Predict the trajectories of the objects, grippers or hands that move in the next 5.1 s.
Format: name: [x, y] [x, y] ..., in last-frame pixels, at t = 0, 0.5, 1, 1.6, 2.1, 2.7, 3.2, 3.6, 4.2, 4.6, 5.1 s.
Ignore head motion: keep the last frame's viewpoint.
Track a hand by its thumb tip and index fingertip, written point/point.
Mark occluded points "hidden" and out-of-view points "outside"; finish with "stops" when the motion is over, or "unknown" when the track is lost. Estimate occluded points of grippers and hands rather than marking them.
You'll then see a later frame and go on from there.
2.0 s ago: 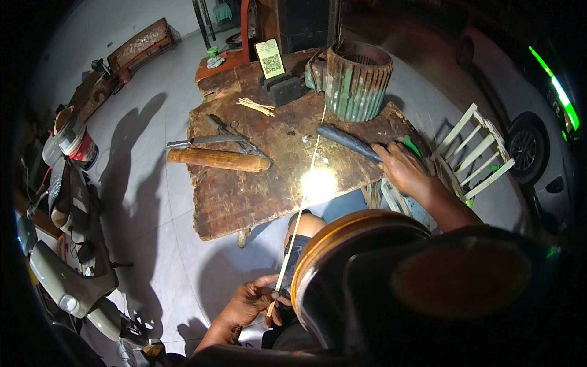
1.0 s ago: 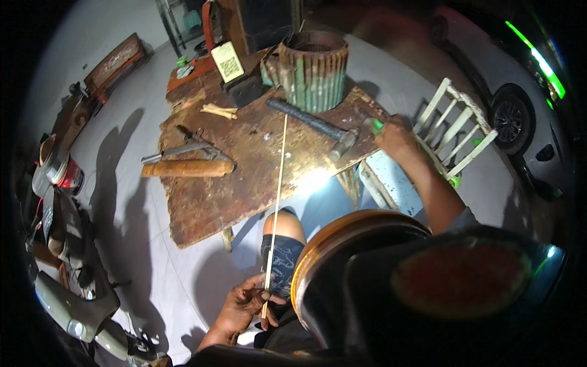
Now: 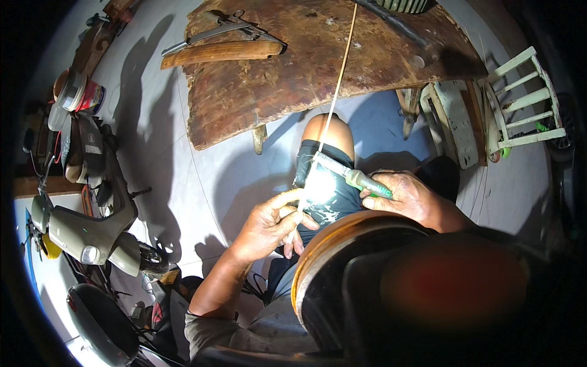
green-handled cutters: [356, 178] [341, 173] [339, 176] [328, 195] [330, 206] [374, 174] [346, 173] [346, 172] [340, 178] [328, 184] [328, 185]
long thin bamboo strip: [331, 110] [332, 110] [332, 111] [325, 110] [320, 77] [327, 80] [320, 111] [317, 132] [319, 120] [321, 115] [319, 114]
bunch of short bamboo pieces: hidden hidden hidden hidden [253, 225] [299, 180] [291, 216] [299, 203] [296, 204] [293, 208] [292, 206]
left hand: [298, 215]/[305, 191] [299, 215]/[307, 193] [299, 215]/[308, 195] [288, 234]/[299, 214] [251, 233]/[262, 228] [305, 167]/[311, 170] [291, 224]/[295, 221] [293, 226]/[300, 218] [291, 225]/[294, 195] stops
right hand: [365, 201]/[369, 196] [353, 198]/[367, 194] [349, 200]/[356, 196] [338, 215]/[340, 209] [354, 226]/[355, 211] [385, 202]/[398, 196] [359, 198]/[374, 195] [362, 195]/[375, 194] [356, 203]/[362, 197] [342, 209]/[351, 202] [340, 207]/[349, 200]

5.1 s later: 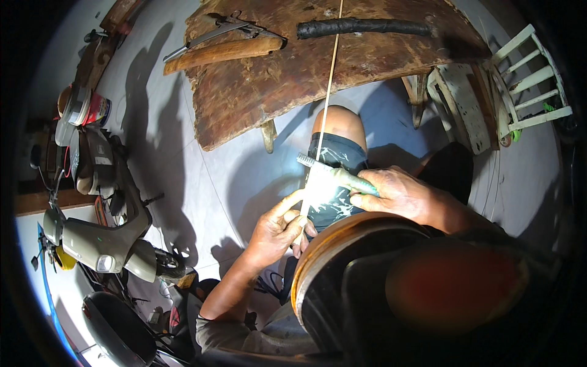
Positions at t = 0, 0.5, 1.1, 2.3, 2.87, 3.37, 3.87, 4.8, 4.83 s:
green-handled cutters: [340, 177] [340, 176] [345, 197] [375, 155] [375, 153] [375, 153] [369, 159] [354, 163] [354, 164]
long thin bamboo strip: [327, 106] [327, 102] [333, 59] [345, 95] [343, 97] [341, 108] [343, 98] [345, 92] [345, 93]
bunch of short bamboo pieces: [305, 202] [304, 203] [275, 185] [315, 190] [324, 183] [323, 184] [324, 181] [315, 189] [315, 189]
left hand: [304, 219]/[303, 189] [302, 218]/[304, 189] [274, 201]/[278, 193] [313, 216]/[315, 206] [321, 209]/[327, 202] [322, 206]/[327, 200] [319, 207]/[326, 197] [314, 207]/[320, 188] [314, 207]/[320, 188]
right hand: [354, 199]/[363, 192] [352, 199]/[364, 194] [376, 219]/[378, 202] [387, 181]/[404, 180] [387, 181]/[402, 179] [387, 181]/[401, 177] [380, 185]/[394, 182] [368, 188]/[379, 183] [367, 188]/[378, 184]

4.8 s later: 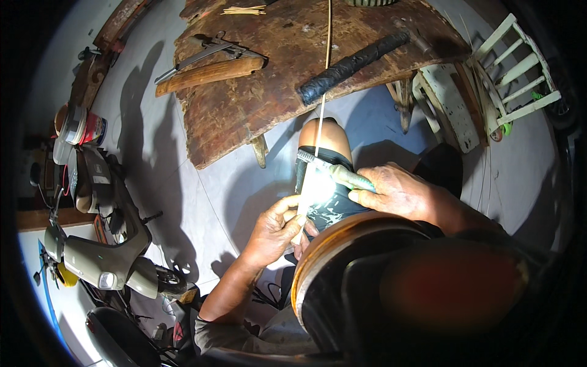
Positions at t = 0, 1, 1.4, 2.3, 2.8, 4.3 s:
hammer with black wrapped handle: [361, 60] [361, 60] [351, 64] [352, 24] stops
green-handled cutters: [338, 173] [362, 97] [343, 45] [371, 163] [353, 162] [336, 186]
long thin bamboo strip: [323, 106] [325, 44] [319, 6] [319, 92] [315, 112] [319, 109]
bunch of short bamboo pieces: [304, 200] [288, 146] [311, 120] [308, 213] [305, 211] [303, 212]
left hand: [303, 218]/[308, 199] [293, 168]/[298, 167] [322, 145]/[328, 140] [309, 231]/[317, 227] [306, 232]/[313, 229] [305, 233]/[307, 205]
right hand: [352, 196]/[364, 191] [385, 131]/[377, 105] [371, 69]/[354, 43] [383, 189]/[389, 181] [370, 189]/[382, 181] [352, 208]/[357, 199]

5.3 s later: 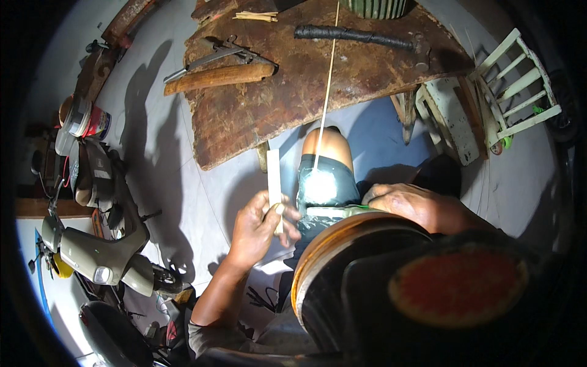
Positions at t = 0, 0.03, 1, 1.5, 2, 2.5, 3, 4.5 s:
green-handled cutters: [347, 212] [350, 210] [359, 165] [360, 165] [353, 170] [341, 172] [340, 173] [357, 173]
long thin bamboo strip: [329, 78] [329, 78] [327, 103] [324, 121] [326, 114] [327, 101] [328, 94] [334, 90]
bunch of short bamboo pieces: [274, 187] [277, 183] [306, 202] [308, 192] [308, 191] [306, 199] [305, 200] [302, 206]
left hand: [281, 210]/[288, 201] [283, 203]/[289, 194] [306, 220]/[314, 219] [310, 216]/[317, 212] [309, 218]/[314, 201] [307, 218]/[310, 192] [306, 217]/[310, 193] [305, 230]/[312, 221]
right hand: [373, 230]/[371, 213] [378, 230]/[377, 213] [373, 190]/[387, 187] [370, 190]/[391, 188] [364, 194]/[379, 193] [353, 194]/[366, 191] [351, 194]/[363, 194] [368, 196]/[382, 190]

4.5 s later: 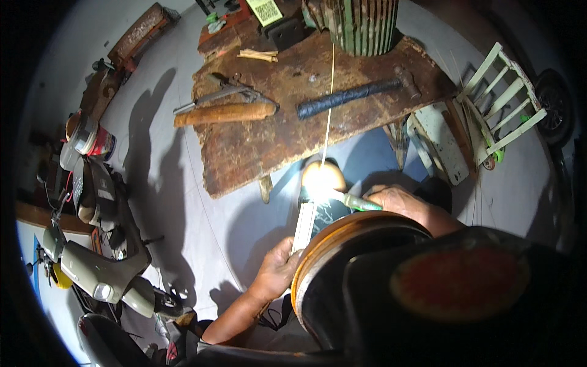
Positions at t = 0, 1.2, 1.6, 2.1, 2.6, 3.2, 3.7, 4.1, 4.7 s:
green-handled cutters: [350, 200] [352, 191] [342, 202] [337, 203] [336, 203] [338, 203] [348, 196] [355, 191] [356, 189]
long thin bamboo strip: [328, 127] [324, 153] [326, 138] [327, 133] [328, 129] [330, 87] [332, 73] [325, 131] [323, 143]
bunch of short bamboo pieces: [303, 231] [309, 221] [306, 224] [305, 224] [310, 226] [300, 164] [301, 206] [302, 235] [308, 224]
left hand: [305, 252]/[311, 245] [308, 242]/[315, 238] [308, 242]/[311, 230] [307, 243]/[311, 229] [310, 250]/[319, 237] [303, 184]/[309, 179] [308, 225]/[309, 210] [305, 251]/[310, 246] [308, 245]/[314, 241]
right hand: [361, 219]/[374, 214] [359, 213]/[380, 214] [355, 222]/[366, 217] [349, 221]/[359, 217] [345, 218]/[352, 214] [383, 230]/[389, 224] [374, 209]/[386, 203] [365, 210]/[378, 203] [367, 210]/[382, 208]

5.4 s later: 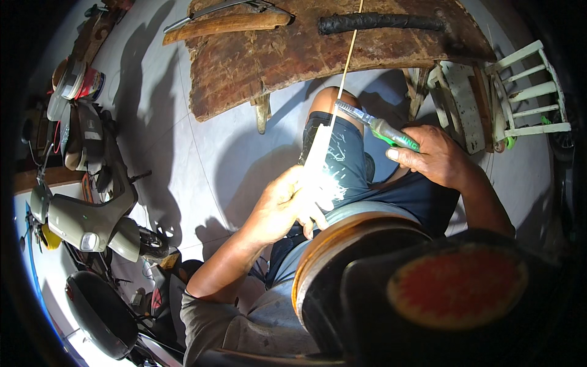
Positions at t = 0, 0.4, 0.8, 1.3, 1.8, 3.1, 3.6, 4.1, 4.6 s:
green-handled cutters: [380, 128] [367, 132] [352, 138] [349, 141] [353, 145] [377, 122] [377, 122] [377, 122] [358, 128]
long thin bamboo strip: [346, 70] [347, 62] [347, 59] [348, 55] [350, 46] [353, 57] [351, 65] [350, 68] [351, 59]
bunch of short bamboo pieces: [316, 160] [312, 158] [307, 163] [307, 164] [288, 171] [312, 152] [316, 149] [315, 149] [310, 151]
left hand: [314, 186]/[321, 182] [307, 188]/[314, 179] [303, 186]/[311, 175] [304, 186]/[313, 175] [291, 193]/[302, 187] [309, 176]/[320, 169] [314, 173]/[322, 173] [313, 173]/[321, 173] [308, 176]/[319, 169]
right hand: [392, 155]/[407, 155] [384, 160]/[388, 158] [365, 164]/[377, 160] [359, 165]/[365, 163] [367, 169]/[374, 160] [385, 148]/[403, 150] [387, 148]/[403, 152] [386, 151]/[399, 156] [367, 153]/[379, 156]

